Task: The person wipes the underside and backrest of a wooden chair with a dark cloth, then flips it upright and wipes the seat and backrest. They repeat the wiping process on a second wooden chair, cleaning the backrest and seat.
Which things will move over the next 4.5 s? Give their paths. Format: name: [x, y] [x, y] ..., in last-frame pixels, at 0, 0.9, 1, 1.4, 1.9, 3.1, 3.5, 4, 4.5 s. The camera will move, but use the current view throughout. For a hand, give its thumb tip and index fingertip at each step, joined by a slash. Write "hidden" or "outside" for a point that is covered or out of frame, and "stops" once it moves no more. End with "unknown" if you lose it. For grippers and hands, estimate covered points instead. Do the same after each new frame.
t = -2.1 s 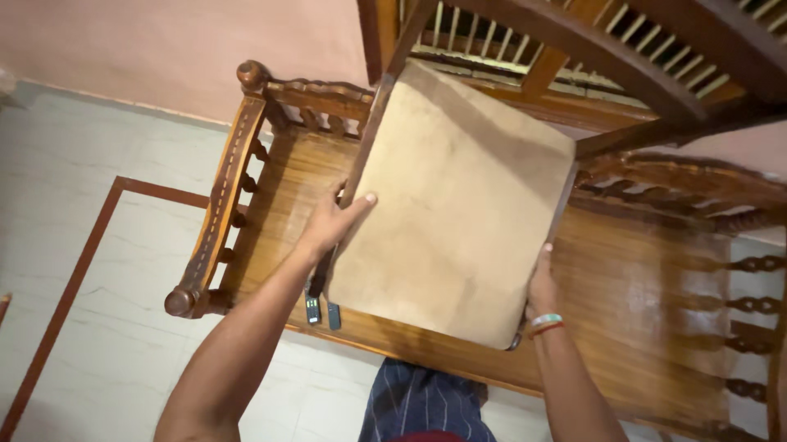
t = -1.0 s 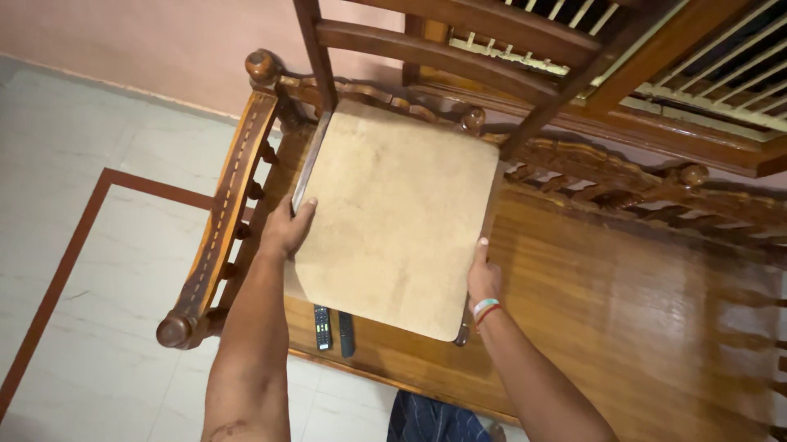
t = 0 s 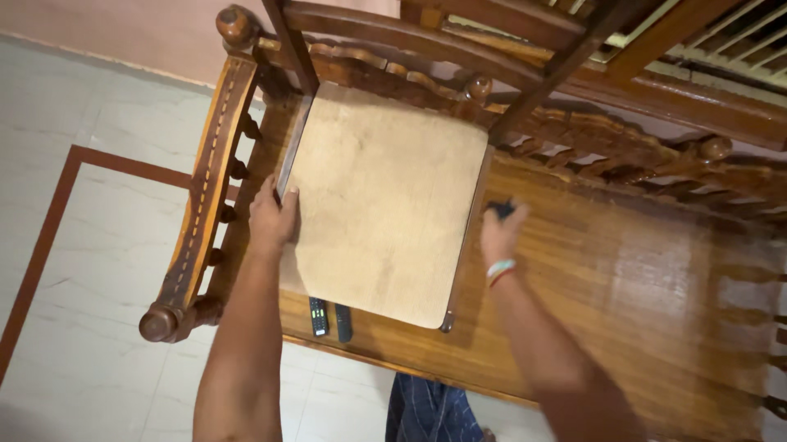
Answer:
dark cloth: [500, 210] [456, 274] [453, 292] [568, 255] outside outside outside [403, 10] [513, 34]
left hand: [299, 186]/[273, 169] [403, 267]/[392, 235] [405, 266]/[393, 234] [398, 272]/[398, 259] [381, 278]/[385, 271] outside outside outside outside
right hand: [490, 205]/[509, 194] [456, 303]/[447, 270] [456, 323]/[443, 293] [569, 262]/[587, 230] [617, 3]/outside [585, 5]/outside outside [407, 55]/[372, 10] [498, 63]/[516, 2]

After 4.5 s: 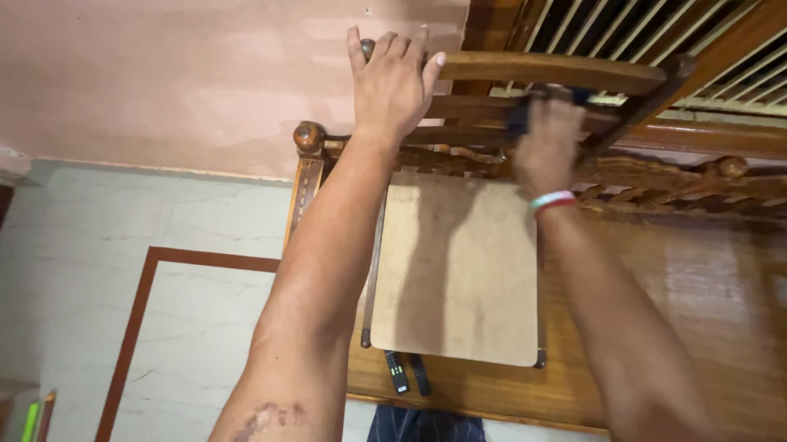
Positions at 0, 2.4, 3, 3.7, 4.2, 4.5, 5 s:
dark cloth: [541, 110] [371, 236] [587, 341] outside outside outside outside
left hand: [439, 60]/[419, 27] [452, 81]/[429, 46] [613, 284]/[610, 248] outside outside outside outside
right hand: [532, 132]/[539, 89] [357, 259]/[356, 253] [604, 349]/[605, 331] outside outside outside outside

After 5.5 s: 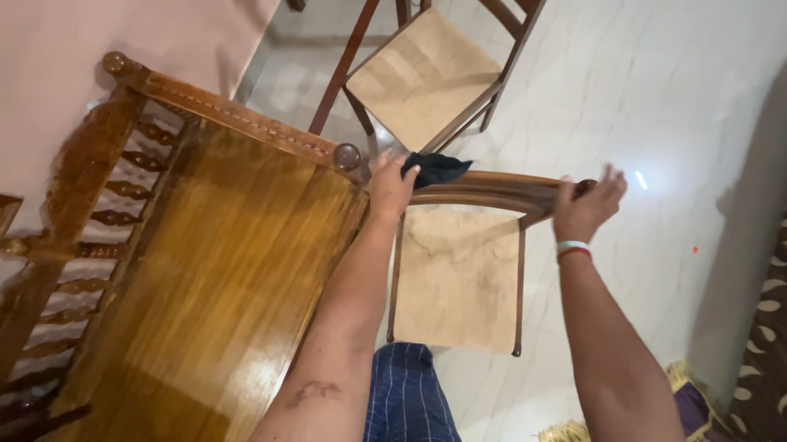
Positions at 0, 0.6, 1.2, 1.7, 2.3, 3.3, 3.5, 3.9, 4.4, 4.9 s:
wooden chair with water-stained beige seat: [459, 254] [463, 246] [436, 234] [189, 379] outside outside outside outside outside outside
dark cloth: [433, 168] [408, 155] [311, 142] outside hidden outside outside outside outside outside
left hand: [419, 166]/[408, 153] [401, 148]/[396, 148] [297, 134]/[294, 134] outside unknown
right hand: [567, 182]/[605, 169] [588, 174]/[584, 176] [601, 132]/[601, 128] [215, 58]/[205, 23] outside outside outside outside outside outside

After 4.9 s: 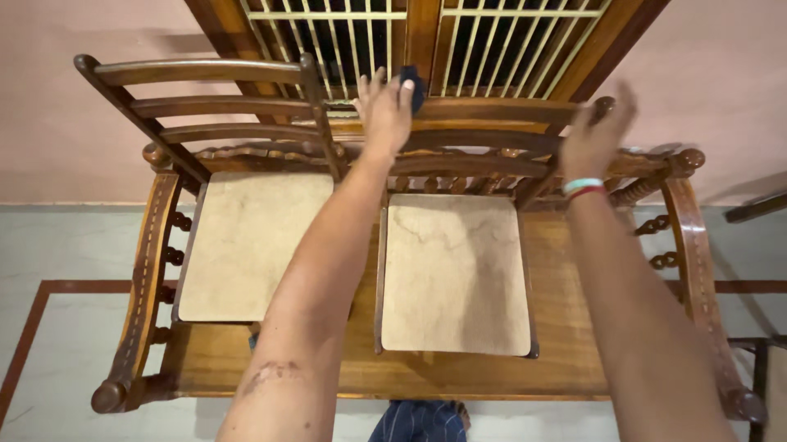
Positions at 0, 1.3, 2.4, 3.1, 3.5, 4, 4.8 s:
dark cloth: [411, 90] [455, 106] [505, 104] [536, 105] [492, 100] [439, 94] [594, 83]
left hand: [409, 81]/[405, 76] [401, 70]/[398, 60] [405, 70]/[394, 69] [399, 55]/[383, 54] [407, 54]/[388, 55] [410, 58]/[391, 58] [410, 64]/[384, 41]
right hand: [584, 102]/[609, 81] [472, 97]/[473, 80] [488, 117]/[489, 108] [537, 119]/[543, 83] [472, 114]/[482, 87] [443, 113]/[436, 84] [595, 108]/[601, 74]

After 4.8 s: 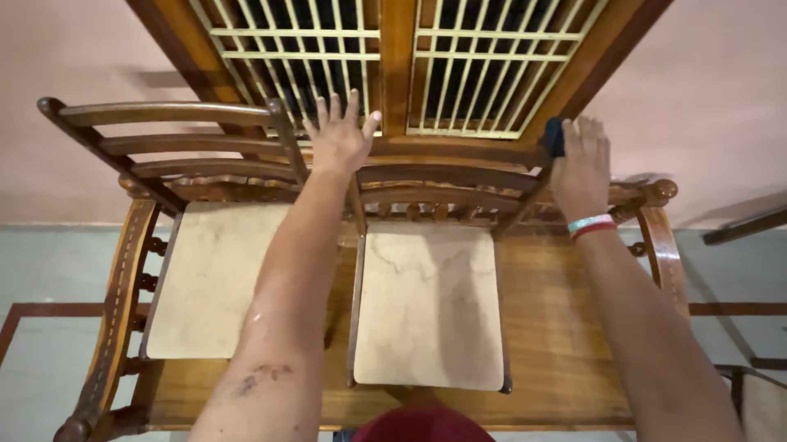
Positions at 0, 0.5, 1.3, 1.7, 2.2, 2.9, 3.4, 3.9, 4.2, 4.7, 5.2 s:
dark cloth: [556, 138] [386, 136] [388, 154] [398, 151] [379, 151] [397, 136] [418, 138] [439, 140] [436, 146] [407, 165] [415, 155]
left hand: [378, 116]/[353, 92] [354, 97]/[345, 92] [385, 136]/[377, 129] [436, 141]/[413, 138] [370, 160]/[382, 132] [430, 143]/[442, 126] [403, 136]/[405, 113] [437, 138]/[429, 120] [439, 160]/[436, 117] [408, 144]/[393, 123] [464, 157]/[469, 121]
right hand: [558, 161]/[562, 129] [386, 146]/[392, 125] [465, 120]/[478, 117] [478, 126]/[484, 136] [476, 127]/[485, 139] [478, 128]/[484, 127] [477, 127]/[486, 105] stops

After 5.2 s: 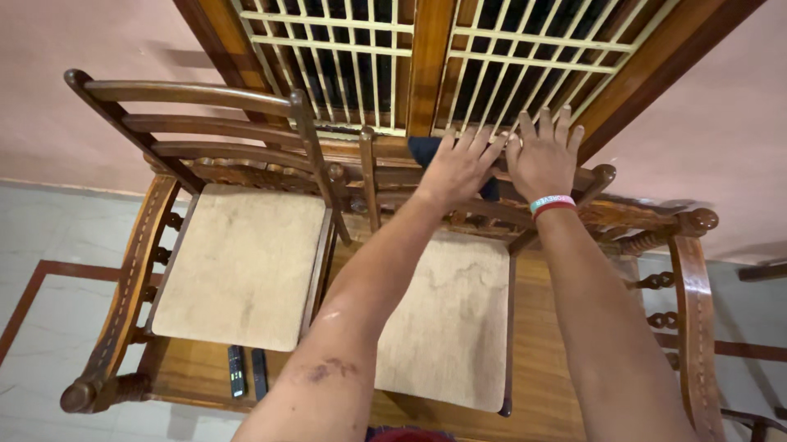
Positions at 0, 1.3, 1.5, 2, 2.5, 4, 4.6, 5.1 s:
dark cloth: [443, 160] [465, 147] [462, 157] [474, 159] [471, 185] [490, 186] [433, 183] [530, 204]
left hand: [494, 167]/[503, 130] [454, 137]/[440, 89] [417, 161]/[407, 113] [415, 162]/[403, 117] [413, 175]/[407, 121] [389, 182]/[407, 131] [389, 187]/[407, 134] [384, 181]/[408, 133]
right hand: [512, 138]/[524, 113] [430, 174]/[433, 128] [484, 171]/[480, 130] [487, 188]/[475, 153] [476, 202]/[488, 167] [476, 210]/[500, 169] [436, 208]/[441, 167] [546, 212]/[543, 187]

